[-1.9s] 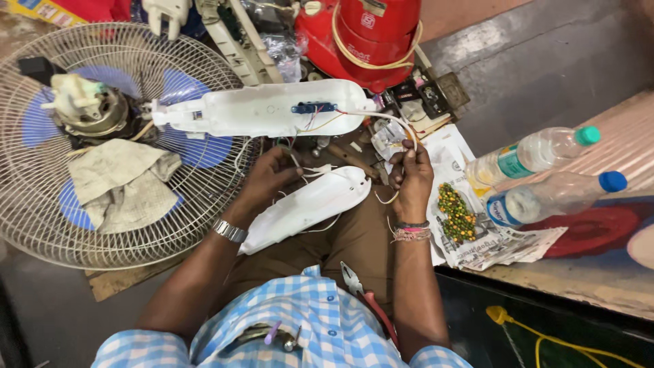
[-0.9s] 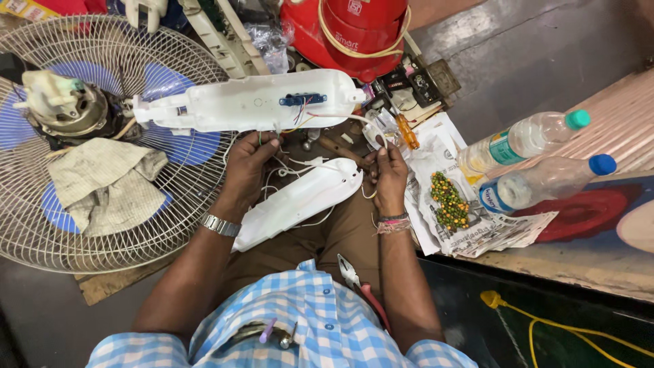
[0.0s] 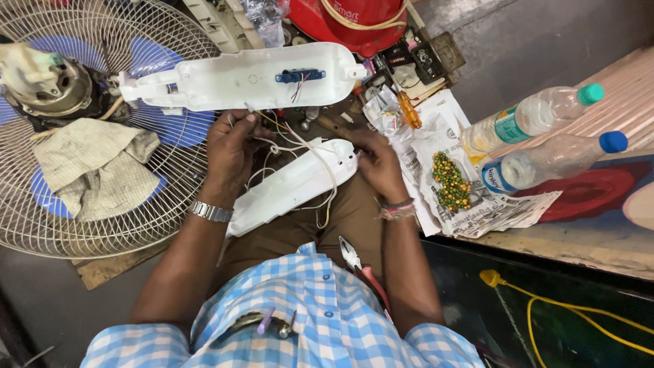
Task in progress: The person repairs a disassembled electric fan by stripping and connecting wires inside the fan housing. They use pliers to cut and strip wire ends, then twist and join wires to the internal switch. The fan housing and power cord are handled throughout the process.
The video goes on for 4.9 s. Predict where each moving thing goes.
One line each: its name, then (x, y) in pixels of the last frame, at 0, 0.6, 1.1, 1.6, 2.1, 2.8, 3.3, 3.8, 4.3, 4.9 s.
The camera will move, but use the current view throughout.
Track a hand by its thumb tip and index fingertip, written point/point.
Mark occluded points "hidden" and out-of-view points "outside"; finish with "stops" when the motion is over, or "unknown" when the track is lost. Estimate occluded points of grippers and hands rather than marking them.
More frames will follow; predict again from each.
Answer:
white power cord: (322, 164) (320, 160) (321, 151) (285, 179) (298, 168) (306, 156) (306, 145) (301, 148) (305, 153) (291, 175)
plain white housing cover: (294, 184) (290, 180) (270, 162) stops
red-handled pliers: (365, 273) (365, 273) (365, 273) (365, 273) (365, 273) (365, 273) (365, 273) (358, 265) (407, 250) (315, 155)
left hand: (252, 118)/(252, 119) (257, 125)/(257, 126) (247, 116)/(248, 119) (242, 114)/(242, 115) (224, 112)/(223, 111) (226, 103)/(229, 103) (235, 93)/(241, 96) (263, 109)/(269, 78) (266, 92)/(266, 84) (286, 106)/(288, 100)
right hand: (360, 155)/(358, 136) (350, 175)/(350, 154) (331, 146)/(341, 137) (321, 195)/(324, 195) (322, 171)/(328, 163) (367, 121)/(367, 116) (373, 261)/(376, 246) (378, 304)/(375, 265) (400, 291)/(403, 249) (322, 193)/(316, 168)

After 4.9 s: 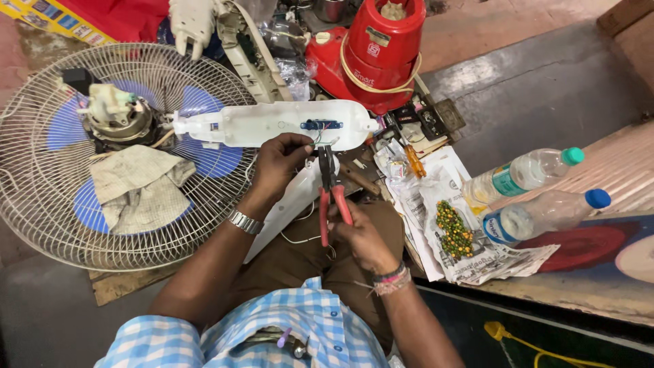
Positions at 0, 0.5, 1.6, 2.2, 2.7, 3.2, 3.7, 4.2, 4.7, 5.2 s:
white power cord: (307, 210) (308, 205) (317, 217) (331, 203) (331, 203) (324, 215) (324, 207) (329, 228) (346, 233) (353, 242)
plain white housing cover: (290, 202) (290, 202) (290, 202) (288, 190) (283, 198) (278, 199) (278, 199) (278, 199) (296, 191) (300, 186)
red-handled pliers: (331, 192) (329, 182) (335, 176) (403, 148) (398, 156) stops
left hand: (309, 149)/(311, 145) (306, 142)/(308, 140) (311, 150)/(312, 148) (281, 209)/(267, 176) (291, 228)/(296, 211) (312, 243)/(314, 218) (329, 214)/(325, 194) (302, 262)/(306, 257) (296, 203)/(294, 171) (304, 206)/(308, 175)
right hand: (333, 228)/(330, 205) (331, 216)/(328, 188) (332, 197)/(330, 183) (395, 176)/(407, 159) (340, 198)/(348, 191) (329, 198)/(329, 195) (332, 195)/(334, 186) (340, 188)/(338, 180) (365, 236)/(357, 232) (398, 275)/(389, 272)

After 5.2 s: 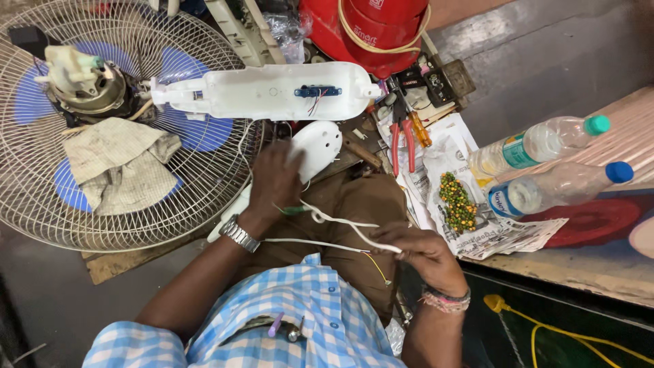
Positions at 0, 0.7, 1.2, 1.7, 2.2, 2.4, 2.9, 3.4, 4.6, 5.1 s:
white power cord: (353, 227) (353, 242) (311, 227) (318, 239) (299, 223) (300, 220) (297, 220) (297, 222) (374, 184) (329, 207)
plain white housing cover: (296, 164) (275, 174) (285, 170) (285, 178) (252, 89) (122, 23) outside (191, 14) (197, 32) (197, 32)
left hand: (300, 184)/(305, 152) (310, 208)/(315, 204) (298, 186)/(299, 150) (309, 194)/(311, 144) (270, 144)/(230, 44) (165, 57)/outside (255, 29)/outside (267, 73)/outside (354, 208)/(353, 188) (324, 191)/(327, 195)
right hand: (399, 259)/(390, 255) (383, 222)/(375, 202) (315, 243)/(318, 239) (330, 266)/(332, 260) (336, 264)/(336, 259) (334, 261)/(333, 254) (329, 264)/(328, 256) (333, 263)/(332, 256) (357, 183)/(360, 161) (330, 224)/(335, 183)

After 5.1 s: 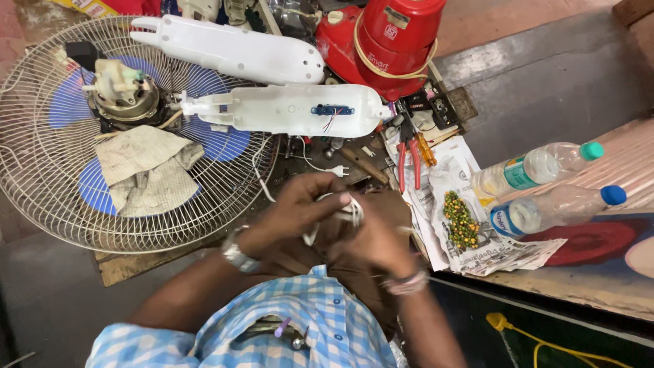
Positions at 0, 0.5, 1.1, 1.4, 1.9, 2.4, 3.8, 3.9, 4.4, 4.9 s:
white power cord: (347, 210) (402, 226) (367, 182) (342, 182) (340, 175) (330, 165) (338, 195) (320, 147) (308, 145) (337, 167)
left hand: (342, 196)/(344, 199) (375, 239)/(368, 192) (369, 191)/(360, 151) (361, 185)/(355, 155) (327, 156)/(326, 157) (321, 161)/(321, 154) (321, 189)/(323, 177) (312, 157)/(310, 142) (306, 156)/(301, 147) (317, 188)/(318, 177)
right hand: (344, 228)/(350, 190) (420, 205)/(406, 197) (365, 190)/(365, 163) (341, 206)/(356, 161) (398, 189)/(411, 134) (366, 204)/(364, 192) (346, 179)/(341, 170) (316, 196)/(314, 190) (315, 210)/(324, 206) (332, 193)/(325, 174)

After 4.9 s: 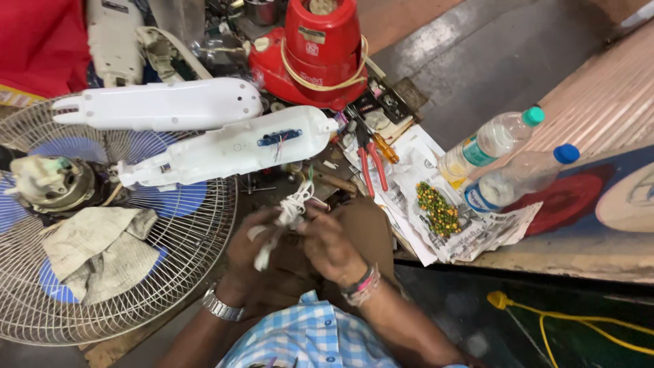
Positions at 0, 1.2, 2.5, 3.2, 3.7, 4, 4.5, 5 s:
white power cord: (290, 210) hidden (407, 142) stops
off-white cloth rag: (99, 250) (99, 250) (99, 250) (99, 250) (128, 228) (129, 226) (99, 240) (99, 240)
left hand: (282, 229)/(278, 219) (288, 252)/(294, 231) (287, 146)/(272, 136) (281, 183)/(277, 182) (134, 225)/(123, 219) (157, 230)/(122, 220) (153, 209)/(139, 195) (137, 198)/(121, 187)
right hand: (299, 229)/(289, 210) (392, 115)/(404, 87) (295, 210)/(294, 201) (304, 199)/(310, 180) (306, 198)/(306, 192) (309, 198)/(309, 193) (305, 195)/(306, 187) (326, 149)/(324, 136)

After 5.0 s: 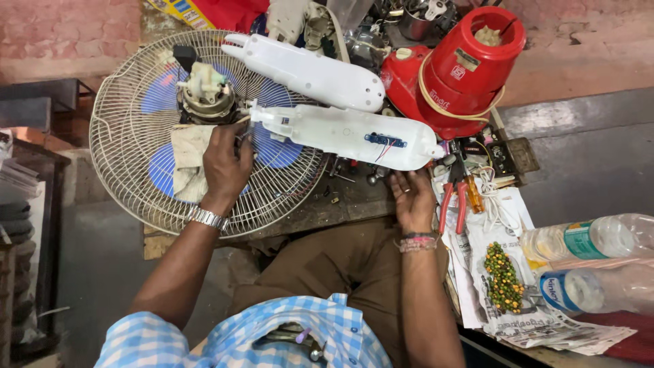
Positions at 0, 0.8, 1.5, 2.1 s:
white fan housing with blue switch: (345, 134) (345, 134) (359, 140) (349, 137)
left hand: (246, 139)/(241, 124) (254, 142)/(249, 129) (275, 143)/(267, 110) (298, 96)/(291, 97)
right hand: (412, 174)/(415, 162) (410, 165)/(413, 159) (419, 164)/(429, 148) (417, 175)/(429, 150)

